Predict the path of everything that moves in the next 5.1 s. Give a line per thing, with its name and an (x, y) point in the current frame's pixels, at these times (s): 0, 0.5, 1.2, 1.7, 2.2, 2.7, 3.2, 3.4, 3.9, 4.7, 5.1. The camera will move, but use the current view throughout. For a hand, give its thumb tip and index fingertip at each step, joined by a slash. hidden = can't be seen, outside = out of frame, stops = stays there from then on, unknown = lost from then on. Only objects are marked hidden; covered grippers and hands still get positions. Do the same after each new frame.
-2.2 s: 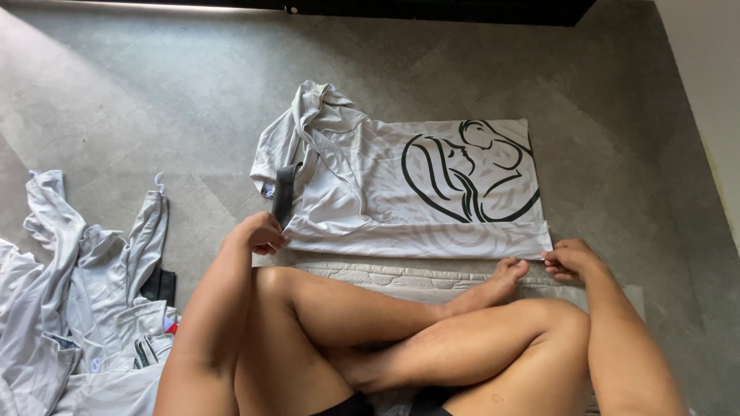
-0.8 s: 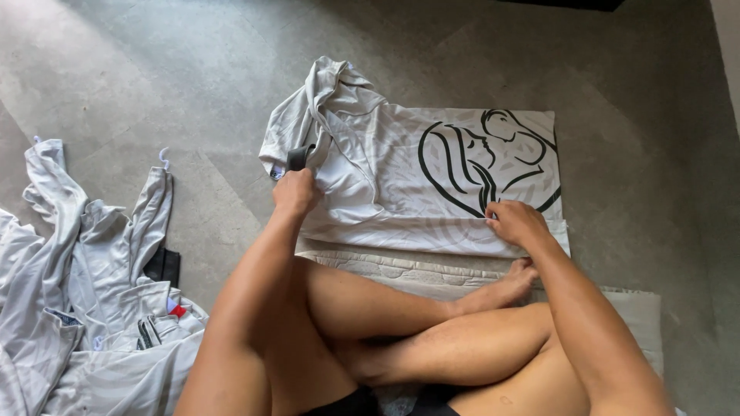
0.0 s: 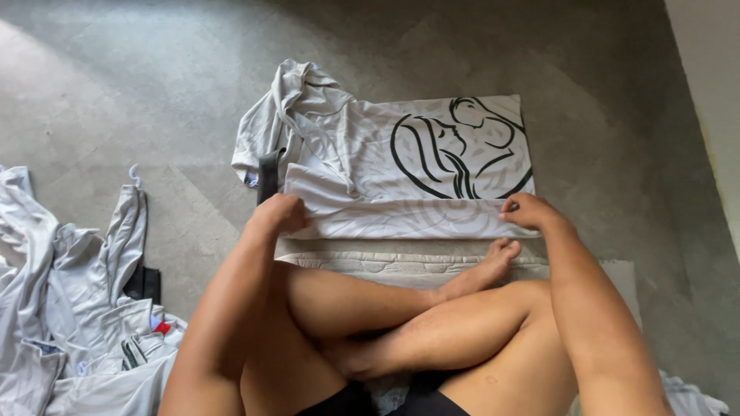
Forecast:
white long-sleeved shirt with black print: (397, 171) (396, 172) (398, 174) (391, 177) (388, 173) (380, 168) (392, 172) (396, 175) stops
left hand: (310, 223)/(300, 219) (293, 235)/(282, 222) (271, 239)/(269, 240) (303, 220)/(288, 214) (326, 232)/(320, 217) (315, 221)/(315, 215) (327, 231)/(321, 211) (330, 234)/(319, 216) (314, 235)/(301, 227) (312, 228)/(302, 223) (295, 216)/(293, 201)
right hand: (502, 217)/(503, 213) (528, 222)/(526, 210) (531, 226)/(531, 218) (499, 210)/(500, 190) (315, 161)/(309, 143) (294, 122)/(296, 116) (414, 173)/(414, 173) (460, 189)/(456, 190) (415, 241)/(419, 203) (520, 186)/(523, 176) (493, 207)/(524, 175)

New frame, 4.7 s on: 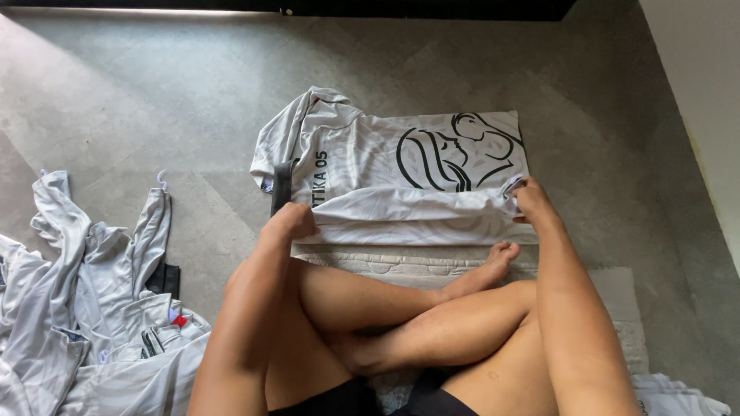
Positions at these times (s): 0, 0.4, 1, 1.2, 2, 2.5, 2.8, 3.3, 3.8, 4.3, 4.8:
left hand: (318, 231)/(309, 225) (303, 218)/(302, 205) (300, 224)/(298, 221) (301, 229)/(300, 226) (288, 230)/(288, 224) (282, 224)/(277, 215) (283, 245)/(278, 242) (296, 227)/(287, 230) (297, 240)/(287, 232) (298, 228)/(279, 222) (309, 226)/(304, 223)
right hand: (515, 193)/(518, 183) (490, 213)/(520, 183) (532, 215)/(529, 207) (539, 219)/(538, 215) (537, 226)/(541, 223) (535, 231)/(540, 226) (532, 232)/(542, 227) (535, 229)/(545, 221) (525, 217)/(526, 211) (530, 215)/(533, 211) (442, 194)/(433, 184)

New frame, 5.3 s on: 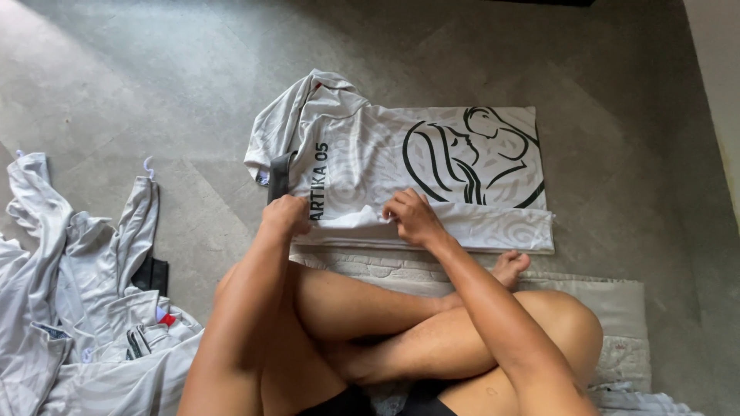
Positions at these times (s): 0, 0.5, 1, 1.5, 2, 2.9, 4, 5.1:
left hand: (304, 225)/(303, 220) (304, 229)/(305, 219) (303, 233)/(303, 221) (323, 229)/(314, 221) (322, 236)/(314, 229) (318, 233)/(320, 237) (287, 226)/(277, 233) (296, 236)/(285, 235)
right hand: (393, 219)/(388, 219) (371, 221)/(365, 206) (378, 214)/(370, 203) (356, 251)/(345, 224) (392, 225)/(401, 195) (441, 225)/(464, 204) (539, 230)/(558, 221) (545, 242)/(555, 238)

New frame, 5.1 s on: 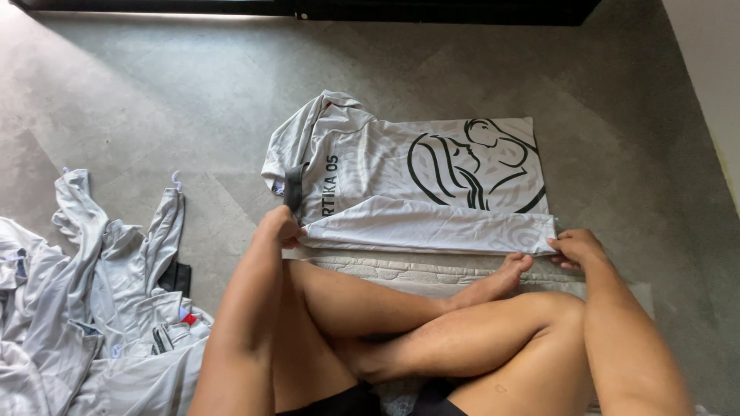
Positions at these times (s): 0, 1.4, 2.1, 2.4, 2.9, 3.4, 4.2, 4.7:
left hand: (308, 239)/(298, 239) (294, 149)/(291, 148) (304, 127)/(300, 125) (316, 119)/(311, 118) (319, 102)/(310, 102) (322, 90)/(305, 92) (333, 127)/(328, 123) (336, 126)/(331, 127)
right hand: (547, 244)/(558, 241) (532, 166)/(541, 156) (514, 111)/(519, 108) (525, 114)/(528, 115) (531, 114)/(531, 112) (526, 131)/(526, 124) (520, 158)/(523, 157) (520, 163)/(523, 156)

